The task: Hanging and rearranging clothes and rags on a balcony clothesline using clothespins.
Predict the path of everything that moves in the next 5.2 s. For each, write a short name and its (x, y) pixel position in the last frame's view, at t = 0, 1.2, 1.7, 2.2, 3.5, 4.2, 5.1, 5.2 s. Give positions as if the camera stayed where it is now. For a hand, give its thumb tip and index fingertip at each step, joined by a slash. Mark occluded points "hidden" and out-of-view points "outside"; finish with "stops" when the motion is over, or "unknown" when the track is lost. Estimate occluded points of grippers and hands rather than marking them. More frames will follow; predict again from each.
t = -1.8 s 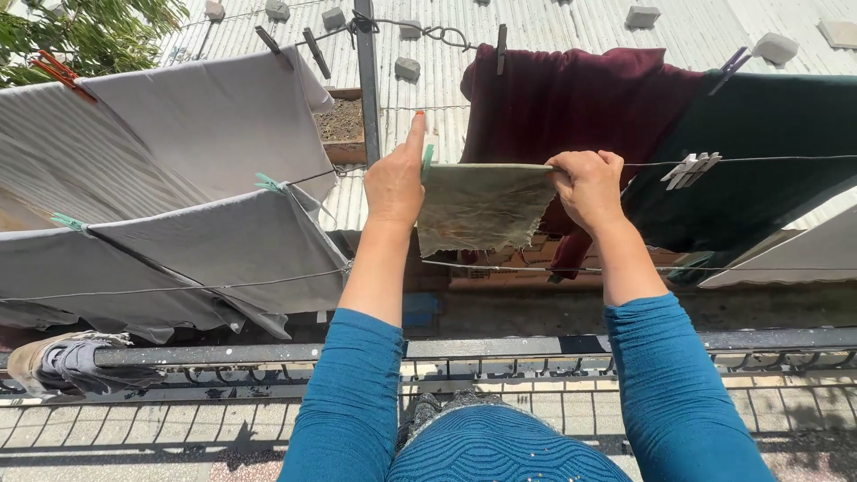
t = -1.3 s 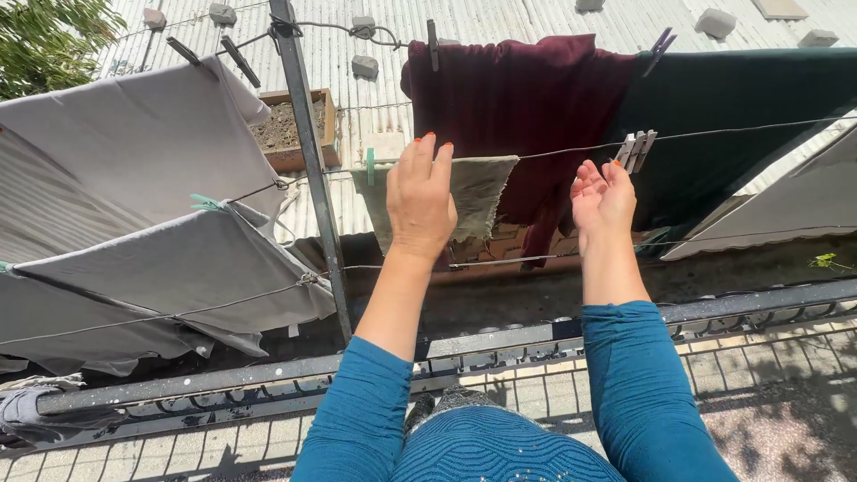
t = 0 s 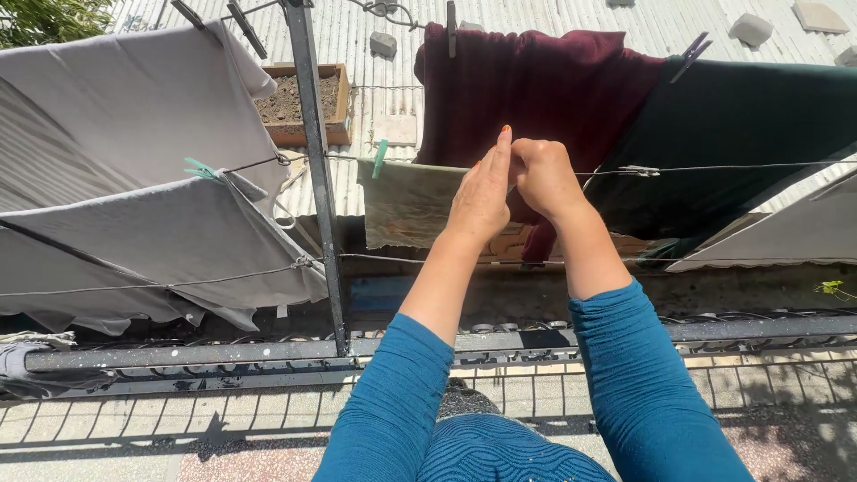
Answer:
stained off-white rag: outside outside outside (54, 341) outside (25, 299) (154, 361) (195, 365)
olive green rag: (418, 204) (489, 162) stops
left hand: (494, 193)/(506, 126) (192, 367)/(153, 332) (88, 379)/(56, 362) (106, 349)/(78, 347) (38, 271)/(47, 266) (67, 256)/(76, 263) (282, 289)/(286, 269) (310, 293)/(328, 269)
right hand: (515, 163)/(512, 161) (171, 345)/(164, 330) (127, 361)/(87, 351) (131, 347)/(95, 335) (142, 260)/(147, 247) (217, 244)/(203, 245) (289, 349)/(308, 329) (293, 356)/(316, 333)

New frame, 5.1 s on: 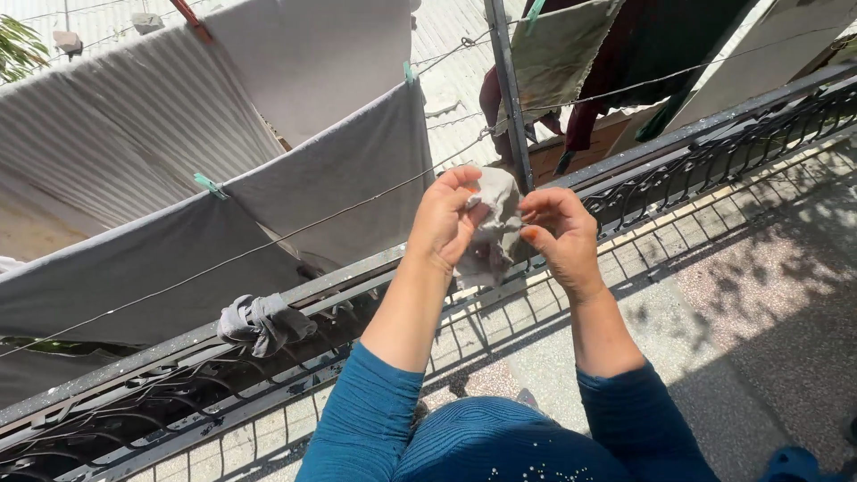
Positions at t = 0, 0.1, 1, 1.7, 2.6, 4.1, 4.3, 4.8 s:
stained off-white rag: (495, 218) (517, 217) (654, 228) (707, 192) (755, 190) (776, 4) outside outside
left hand: (475, 197)/(476, 178) (498, 192)/(505, 168) (627, 186)/(621, 174) (637, 138)/(644, 133) (704, 184)/(665, 157) (691, 21)/(706, 17) (685, 15)/(698, 13) (722, 5)/(699, 8)
right hand: (527, 221)/(534, 201) (519, 237)/(529, 211) (680, 176)/(660, 156) (666, 212)/(667, 203) (740, 181)/(742, 178) outside (758, 14)/outside (714, 21)/(715, 8)

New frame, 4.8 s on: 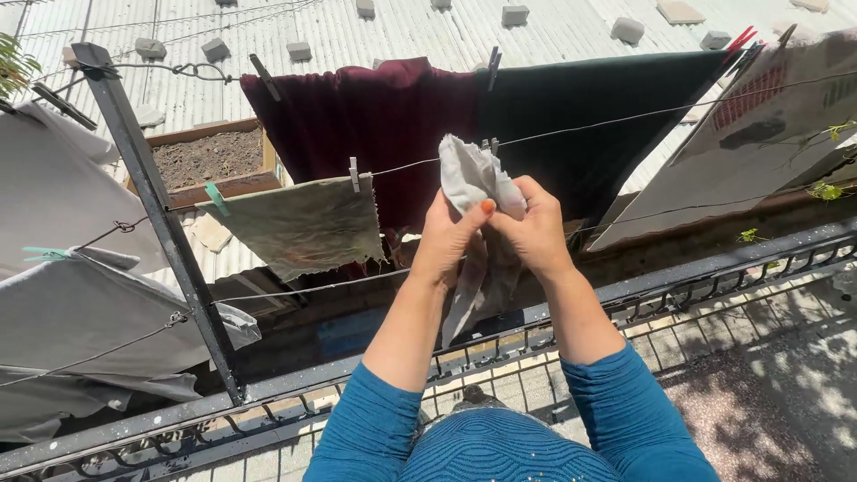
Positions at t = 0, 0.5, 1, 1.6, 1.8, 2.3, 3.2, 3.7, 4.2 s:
stained off-white rag: (477, 221) (464, 214) (460, 201) (472, 259) (482, 232) (485, 201) (494, 195) (443, 231) (421, 228)
left hand: (481, 201)/(480, 187) (415, 188)/(430, 171) (435, 174)/(449, 159) (448, 211)/(449, 191) (438, 224)/(443, 210) (444, 235)/(443, 225) (412, 220)/(420, 193) (430, 205)/(442, 212) (390, 190)/(403, 182)
right hand: (488, 211)/(495, 194) (542, 168)/(537, 166) (486, 267)/(486, 260) (493, 221)/(477, 216) (518, 189)/(494, 184) (528, 168)/(512, 153) (497, 184)/(505, 145) (480, 184)/(461, 166) (443, 243)/(447, 229)

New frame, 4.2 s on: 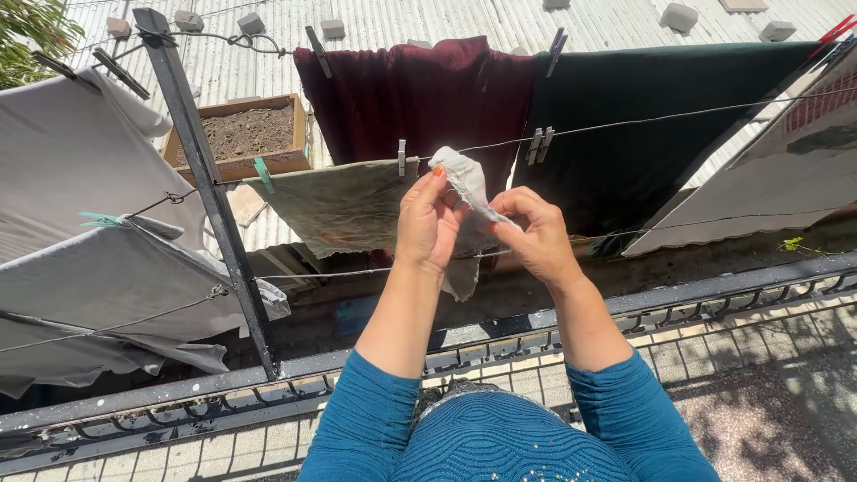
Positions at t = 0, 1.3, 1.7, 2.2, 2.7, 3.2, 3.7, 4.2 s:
stained off-white rag: (467, 212) (492, 227) (496, 203) (478, 176) (494, 194) (490, 214) (471, 203) (490, 225)
left hand: (441, 171)/(454, 164) (479, 201)/(485, 198) (445, 178)/(454, 176) (442, 157)/(452, 144) (491, 196)/(469, 172) (460, 193)/(461, 189) (362, 160)/(366, 153) (498, 199)/(491, 194)
right hand: (489, 229)/(493, 215) (511, 188)/(507, 192) (563, 158)/(553, 162) (501, 220)/(511, 201) (527, 192)/(521, 189) (535, 189)/(527, 192) (593, 170)/(586, 173) (501, 202)/(498, 197)

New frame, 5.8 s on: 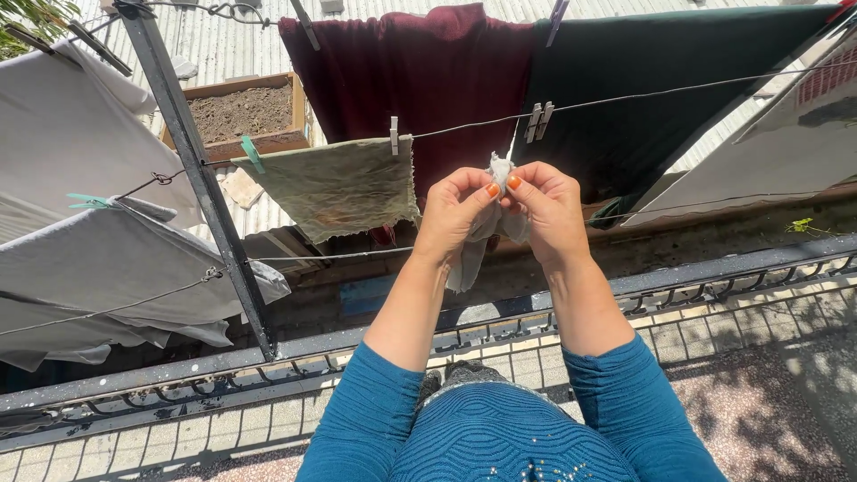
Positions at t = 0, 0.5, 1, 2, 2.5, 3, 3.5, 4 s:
stained off-white rag: (491, 217) (487, 184) (515, 206) (439, 190) (430, 201) (509, 185) (508, 171) (528, 167)
beige clothespin: (533, 122) (533, 122) (533, 122) (533, 122) hidden hidden hidden (639, 122)
left hand: (495, 187)/(494, 187) (439, 164)/(446, 161) (448, 164)/(442, 137) (412, 78)/(416, 88) (311, 126)/(321, 132) (403, 156)/(405, 156) (390, 111)/(389, 87) (484, 155)/(484, 133)
right hand: (510, 178)/(507, 179) (566, 152)/(560, 156) (580, 138)/(587, 130) (481, 210)/(477, 198) (505, 139)/(501, 128) (627, 129)/(622, 122) (629, 86)/(629, 62) (630, 150)/(629, 145)

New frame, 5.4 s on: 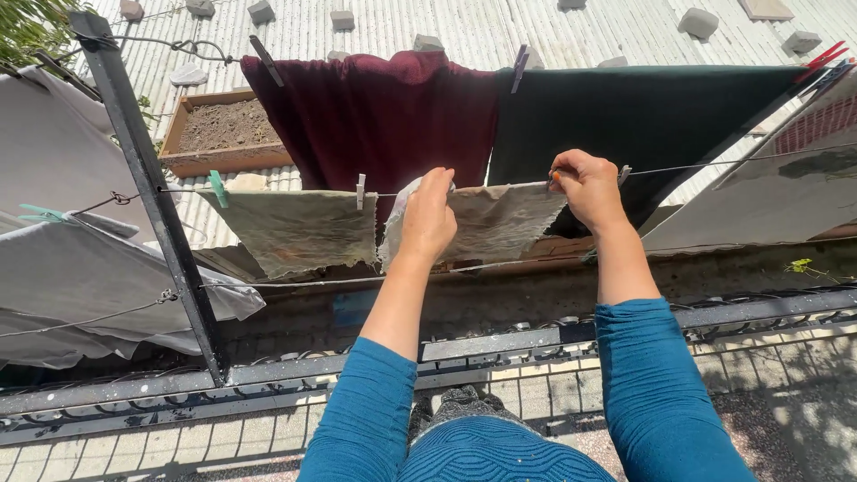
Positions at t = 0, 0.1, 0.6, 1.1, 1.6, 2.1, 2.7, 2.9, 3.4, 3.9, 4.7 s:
stained off-white rag: (482, 222) (475, 224) (495, 208) (456, 207) (481, 227) (551, 187) (551, 187) (551, 187) (551, 187) hidden hidden
white clothespin: (360, 191) (360, 191) (360, 191) (397, 107) (372, 194) (362, 184) (362, 184) (362, 184) hidden hidden hidden
beige clothespin: (554, 181) (552, 180) (534, 160) (534, 160) (534, 160) (534, 160) hidden hidden hidden hidden hidden
left hand: (437, 208)/(447, 174) (424, 207)/(437, 177) (364, 200)/(368, 189) (360, 167)/(346, 139) (369, 203)/(365, 158) (327, 240)/(319, 192) (220, 302)/(190, 272) (173, 328)/(140, 306) (56, 405)/(9, 384) (78, 408)/(54, 385) (43, 401)/(22, 380)
right hand: (558, 173)/(551, 167) (556, 172)/(549, 168) (391, 162)/(391, 136) (435, 95)/(431, 93) (388, 190)/(384, 180) (394, 174)/(394, 141) (223, 281)/(203, 270) (171, 312)/(148, 304) (47, 403)/(12, 383) (71, 408)/(46, 390) (64, 405)/(44, 375)

